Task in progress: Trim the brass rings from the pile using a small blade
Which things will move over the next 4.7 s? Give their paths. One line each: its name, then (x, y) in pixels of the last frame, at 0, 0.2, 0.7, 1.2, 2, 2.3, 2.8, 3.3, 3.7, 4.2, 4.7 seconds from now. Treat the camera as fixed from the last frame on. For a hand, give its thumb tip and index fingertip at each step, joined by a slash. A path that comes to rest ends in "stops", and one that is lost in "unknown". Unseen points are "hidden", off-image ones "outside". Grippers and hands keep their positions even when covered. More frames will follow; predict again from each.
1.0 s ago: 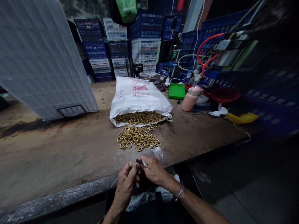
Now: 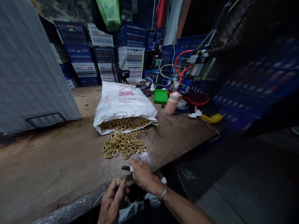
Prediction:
small blade with white-wrapped handle: (128, 169) (141, 152) (145, 150) (128, 171) (127, 171) (123, 176) (138, 147) (137, 141) (137, 145) (135, 152) (136, 150)
brass ring: (124, 180) (124, 179) (118, 189) hidden hidden hidden hidden hidden hidden hidden hidden
brass ring: hidden hidden hidden hidden hidden hidden hidden hidden hidden (128, 154) (121, 156)
left hand: (125, 183)/(125, 188) (123, 181)/(125, 184) (119, 177)/(120, 181) (118, 176)/(119, 181) (119, 176)/(120, 179) (119, 176)/(118, 180) (118, 176)/(121, 182) (117, 171)/(119, 172) (120, 164)/(119, 170) (126, 154)/(126, 157) (126, 155)/(126, 160)
right hand: (137, 172)/(132, 168) (146, 156)/(142, 152) (147, 153)/(145, 150) (122, 172)/(123, 174) (126, 173)/(124, 175) (129, 180)/(123, 177) (142, 151)/(137, 148) (139, 143)/(137, 143) (138, 147)/(134, 144) (133, 153)/(129, 151) (134, 152)/(131, 150)

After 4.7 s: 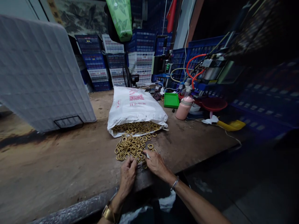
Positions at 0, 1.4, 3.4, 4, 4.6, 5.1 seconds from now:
small blade with white-wrapped handle: (146, 154) (138, 169) (135, 164) (135, 161) (132, 171) (138, 160)
brass ring: (132, 159) (133, 170) hidden hidden hidden hidden
brass ring: hidden hidden (129, 168) (129, 170) (127, 169) (123, 172)
left hand: (138, 159)/(138, 164) (132, 169)/(133, 173) (128, 169)/(129, 172) (127, 171)/(127, 176) (127, 170)/(127, 176) (122, 170)/(125, 174)
right hand: (145, 156)/(142, 155) (140, 171)/(137, 172) (129, 164)/(134, 171) (131, 164)/(131, 169) (138, 175)/(131, 170) (141, 162)/(139, 160)

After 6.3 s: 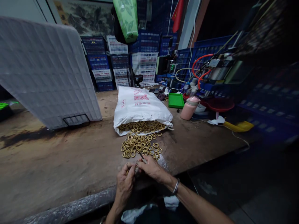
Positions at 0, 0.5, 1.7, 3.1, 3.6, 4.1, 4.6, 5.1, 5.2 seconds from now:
small blade with white-wrapped handle: (143, 159) (142, 159) (144, 160) (139, 161) (140, 160) (137, 167) (142, 158) (159, 144) (159, 143)
brass ring: hidden hidden hidden (134, 164) (136, 167) (134, 165) (137, 167) (133, 170) (134, 171)
left hand: (136, 165)/(136, 169) (136, 167)/(137, 175) (135, 167)/(135, 174) (133, 165)/(135, 167) (135, 167)/(135, 170) (134, 166)/(133, 169) (136, 168)/(136, 171) (134, 167)/(136, 169) (135, 168)/(136, 167)
right hand: (138, 164)/(139, 167) (137, 163)/(139, 170) (150, 164)/(145, 160) (136, 163)/(136, 163) (136, 161)/(137, 164) (143, 170)/(137, 166) (149, 162)/(145, 158) (159, 145)/(159, 144) (160, 145)/(159, 144)

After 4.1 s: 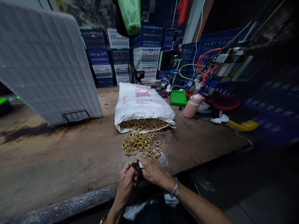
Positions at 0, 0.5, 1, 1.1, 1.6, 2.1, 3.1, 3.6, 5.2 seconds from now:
small blade with white-wrapped handle: (138, 165) (143, 156) (160, 142) (160, 141) (148, 150) (144, 155) (140, 162) (138, 164) (141, 153)
brass ring: hidden hidden hidden hidden (144, 154) (139, 164) (136, 164) (133, 165) hidden
left hand: (135, 164)/(134, 167) (137, 166)/(138, 169) (136, 165)/(137, 167) (136, 166)/(137, 165) (135, 163)/(136, 161) (138, 166)/(139, 167) (135, 164)/(135, 167) (135, 166)/(136, 170) (137, 166)/(136, 161)
right hand: (144, 168)/(138, 164) (150, 160)/(146, 156) (160, 143)/(160, 142) (161, 143)/(161, 142) (146, 153)/(143, 153) (140, 160)/(140, 163) (141, 164)/(139, 166) (145, 166)/(141, 161) (139, 163)/(139, 163)

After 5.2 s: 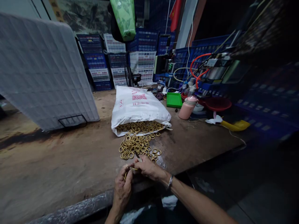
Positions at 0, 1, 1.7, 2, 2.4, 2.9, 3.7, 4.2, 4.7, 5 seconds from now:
small blade with white-wrapped handle: (138, 157) (139, 158) (136, 169) (141, 162) (164, 148) (157, 147) (156, 154) (149, 175) (148, 170) (147, 173)
brass ring: (135, 168) (134, 166) (132, 167) (141, 192) hidden hidden hidden hidden hidden hidden
left hand: (133, 170)/(133, 165) (133, 165)/(133, 170) (132, 167)/(132, 171) (138, 189)/(137, 199) unknown
right hand: (136, 167)/(136, 167) (137, 161)/(137, 167) (142, 175)/(136, 170) (148, 165)/(143, 162) (164, 150)/(163, 151) (158, 149)/(158, 149) (156, 157)/(154, 156) (145, 178)/(144, 179) (142, 175)/(143, 179) (140, 176)/(142, 180)

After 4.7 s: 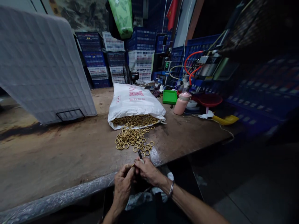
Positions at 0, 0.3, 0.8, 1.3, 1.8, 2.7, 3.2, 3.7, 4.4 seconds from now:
small blade with white-wrapped handle: (141, 157) (139, 160) (138, 163) (134, 169) (133, 156) (131, 151) (134, 156) (135, 158) (136, 158)
brass ring: (134, 166) (132, 166) (132, 164) (130, 163) (128, 170) (122, 177) hidden hidden hidden
left hand: (136, 167)/(136, 171) (133, 166)/(134, 172) (132, 167)/(131, 171) (131, 168)/(132, 172) (127, 173)/(129, 179) (124, 167)/(123, 165) (127, 165)/(125, 163) (125, 167)/(125, 166) (126, 166)/(127, 172)
right hand: (135, 161)/(136, 165) (133, 162)/(135, 166) (136, 164)/(134, 167) (139, 173)/(133, 168) (140, 159)/(135, 154) (135, 153)/(133, 151) (126, 162)/(129, 162) (128, 163)/(129, 162) (132, 159)/(130, 164)

